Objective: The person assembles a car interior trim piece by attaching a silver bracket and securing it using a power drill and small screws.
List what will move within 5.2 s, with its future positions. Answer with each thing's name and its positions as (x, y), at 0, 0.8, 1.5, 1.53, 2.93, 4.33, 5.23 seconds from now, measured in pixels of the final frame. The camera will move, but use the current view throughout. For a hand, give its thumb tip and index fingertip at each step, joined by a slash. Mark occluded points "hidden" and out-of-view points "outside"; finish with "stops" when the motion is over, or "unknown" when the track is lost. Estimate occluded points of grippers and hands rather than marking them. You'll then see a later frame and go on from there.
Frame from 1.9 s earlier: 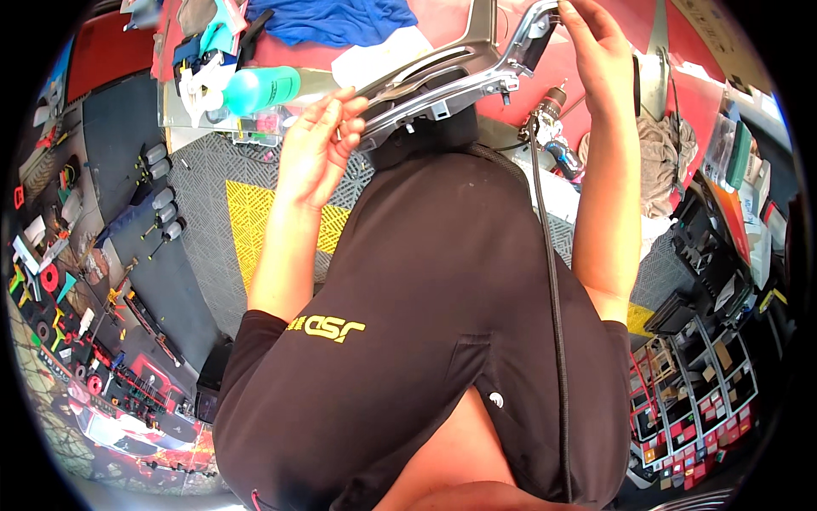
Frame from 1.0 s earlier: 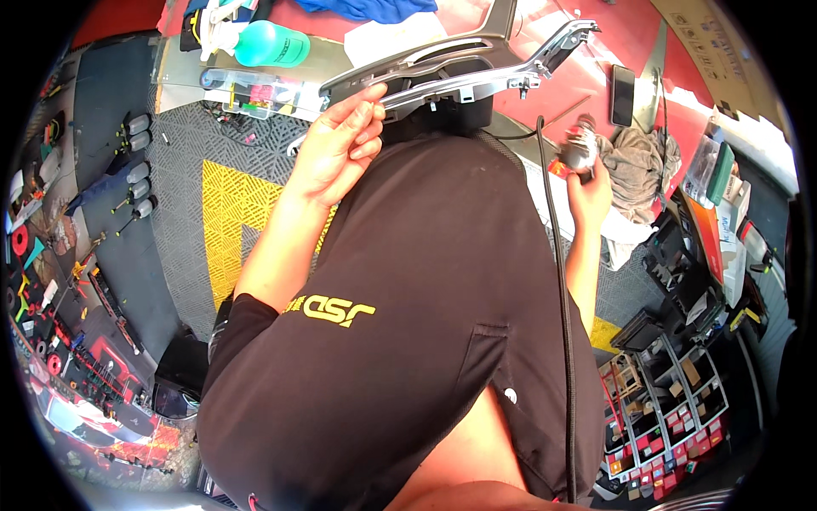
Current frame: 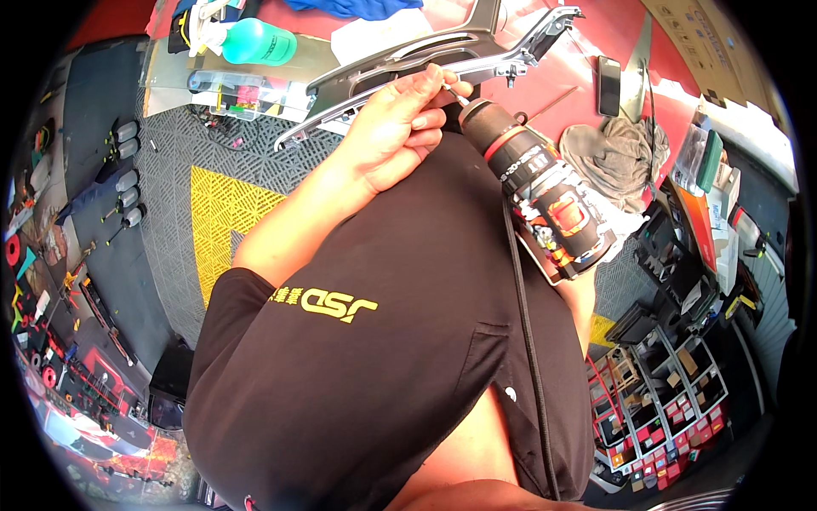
dark car console panel with cup holders and silver trim: (428, 60) (428, 60) (428, 60) (428, 60) (422, 74) (416, 78) (475, 41)
sticker-covered cordless drill: (543, 194) (510, 198) (460, 165) (460, 164) (453, 162) (471, 150) (536, 177)
left hand: (429, 67)/(454, 83) (430, 88)/(446, 106) (417, 102)/(439, 101) (417, 102)/(438, 101) (411, 89)/(399, 85) (326, 122)/(308, 107) (432, 78)/(410, 92)
right hand: (517, 231)/(539, 195) (504, 229)/(525, 179) (515, 197)/(487, 133) (515, 196)/(487, 132) (507, 188)/(479, 133) (520, 185)/(492, 120) (526, 209)/(535, 194)

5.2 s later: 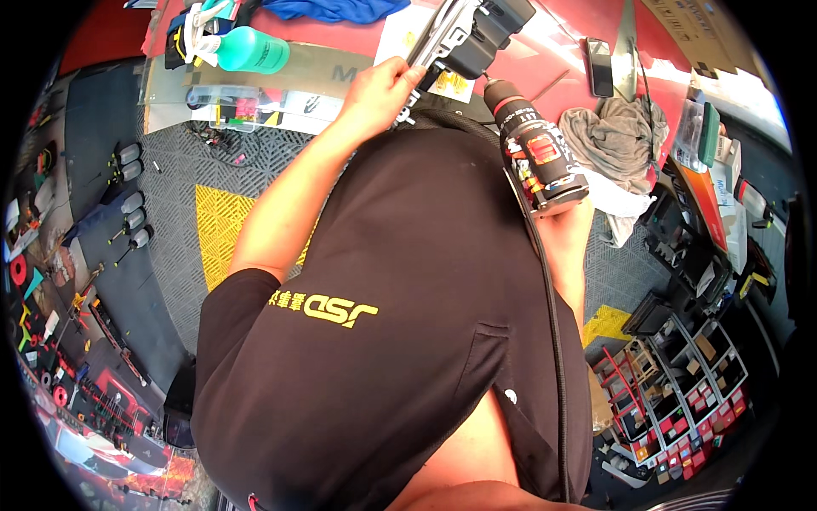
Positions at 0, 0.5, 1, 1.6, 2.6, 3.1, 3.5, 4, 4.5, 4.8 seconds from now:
dark car console panel with cup holders and silver trim: (462, 32) (461, 41) (474, 53) (474, 53) (474, 53) (474, 53) (474, 53) (474, 53) (474, 53) (435, 49)
sticker-covered cordless drill: (536, 151) (524, 145) (527, 159) (522, 162) (616, 208) (521, 181) (512, 162) (520, 158) (466, 160) (463, 165)
left hand: (423, 68)/(402, 84) (409, 75)/(412, 83) (413, 48)/(429, 46) (427, 54)/(449, 53) (562, 86)/(577, 101) (488, 112)/(497, 118) (467, 106)/(474, 102) (480, 103)/(487, 97) (444, 109)/(454, 102) (430, 99)/(420, 82)
right hand: (530, 186)/(537, 170) (524, 178)/(531, 168) (508, 187)/(527, 155) (505, 192)/(523, 154) (580, 214)/(594, 188) (503, 206)/(516, 188) (493, 188)/(503, 167) (502, 174)/(514, 154) (445, 180)/(462, 165) (440, 181)/(459, 164)

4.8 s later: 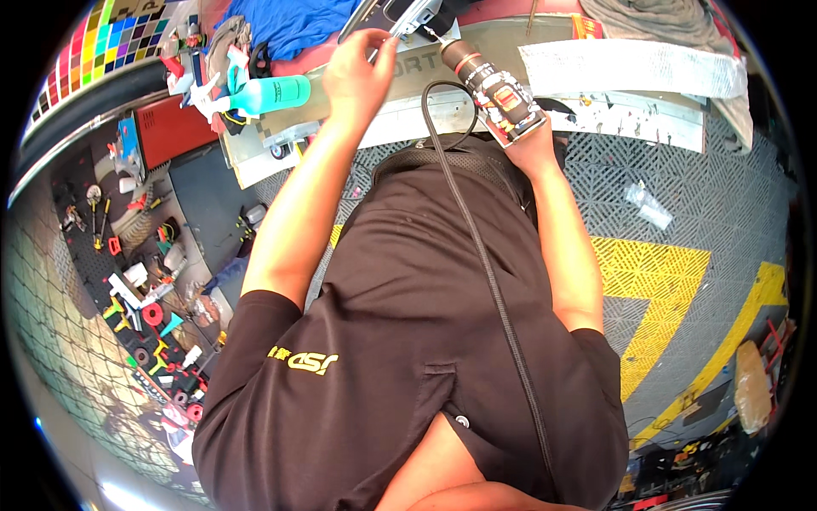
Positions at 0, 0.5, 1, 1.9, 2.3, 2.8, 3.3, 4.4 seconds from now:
dark car console panel with cup holders and silver trim: (408, 10) (412, 12) (409, 16) (396, 19) (374, 46) stops
sticker-covered cordless drill: (498, 96) (478, 87) (467, 81) (475, 75) (475, 95) (451, 123) (457, 130) (476, 123)
left hand: (403, 45)/(392, 39) (399, 47)/(376, 37) (403, 47)/(382, 35) (397, 43)/(379, 35) (337, 99)/(343, 85) (373, 96)/(387, 93) (391, 86)/(406, 83) (381, 92)/(400, 83)
right hand: (481, 125)/(494, 98) (468, 115)/(478, 86) (476, 110)/(477, 68) (482, 106)/(483, 71) (474, 129)/(479, 100) (465, 148)/(456, 105) (462, 161)/(467, 134) (471, 158)/(473, 127)

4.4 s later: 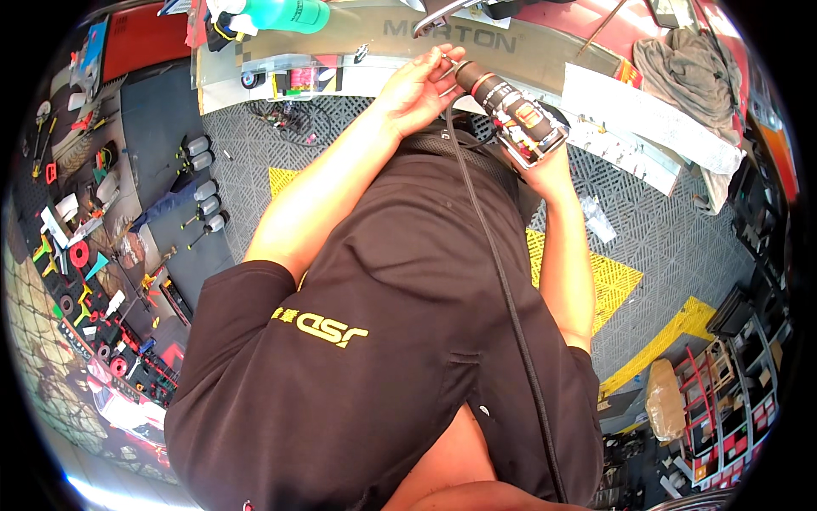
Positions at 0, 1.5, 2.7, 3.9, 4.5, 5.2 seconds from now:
dark car console panel with cup holders and silver trim: (449, 8) (447, 12) (451, 12) outside stops
sticker-covered cordless drill: (514, 115) (491, 103) (470, 90) (631, 111) (643, 106) (643, 106)
left hand: (434, 50)/(451, 48) (426, 32)/(424, 19) (429, 36)/(426, 20) (480, 12)/outside (505, 9)/outside (521, 7)/outside
right hand: (499, 144)/(510, 116) (480, 126)/(499, 93) (483, 111)/(484, 73) (635, 144)/(651, 116) (648, 133)/(659, 104) (653, 142)/(664, 109)

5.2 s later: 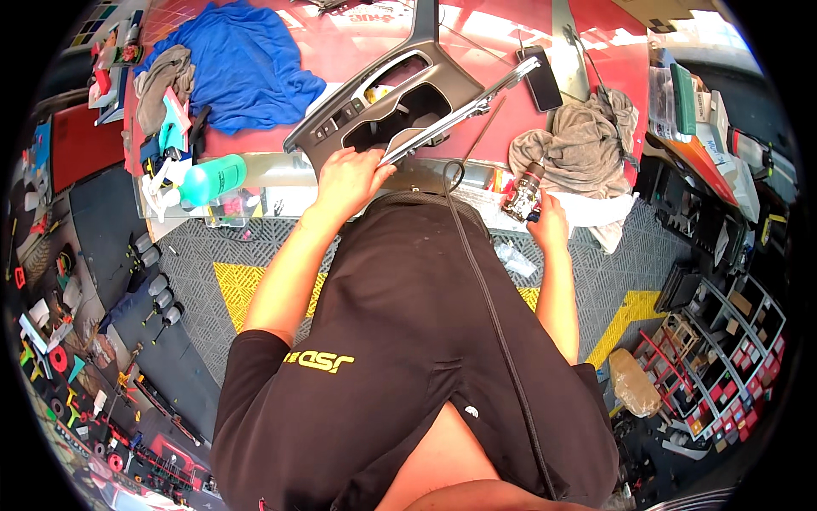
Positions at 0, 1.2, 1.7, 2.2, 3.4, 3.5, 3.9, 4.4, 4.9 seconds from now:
dark car console panel with cup holders and silver trim: (398, 107) (289, 124) (277, 91) (284, 86) (273, 184) stops
long angled silver trim bracket: hidden outside outside outside (416, 384) (401, 402) (374, 320) hidden (369, 248)
left hand: (395, 169)/(378, 158) (299, 166)/(289, 167) (310, 123)/(289, 139) (324, 137)/(303, 136) (444, 260)/(448, 228) (433, 277)/(437, 253) (350, 439)/(375, 388) unknown
right hand: (534, 224)/(545, 189) (527, 200)/(535, 184) (502, 131)/(506, 110) outside (488, 272)/(470, 271) (482, 296)/(455, 310) (554, 352)/(556, 389) unknown

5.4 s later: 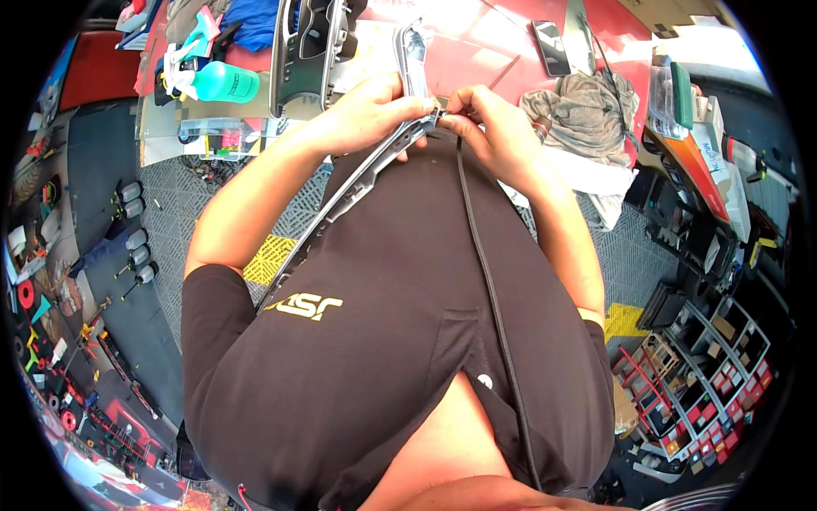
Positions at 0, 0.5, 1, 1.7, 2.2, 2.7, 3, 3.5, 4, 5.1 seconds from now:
long angled silver trim bracket: (389, 148) (384, 170) (385, 175) (392, 168) (395, 163) (396, 168) (388, 173) (347, 200) (350, 169) (426, 60)
left hand: (432, 101)/(434, 110) (436, 112)/(439, 123) (441, 124)/(439, 135) (449, 124)/(447, 134) (441, 123)/(442, 129) (450, 128)/(450, 135) (455, 129)/(451, 141) (465, 145)/(460, 153) (472, 136)/(466, 147) (484, 82)/(473, 99)
right hand: (447, 120)/(457, 104) (449, 137)/(457, 121) (449, 148)/(461, 137) (459, 137)/(454, 127) (476, 131)/(457, 116) (478, 68)/(484, 57) (479, 71)/(478, 61) (497, 86)/(497, 72) (502, 79)/(497, 66) (500, 54)/(507, 41)

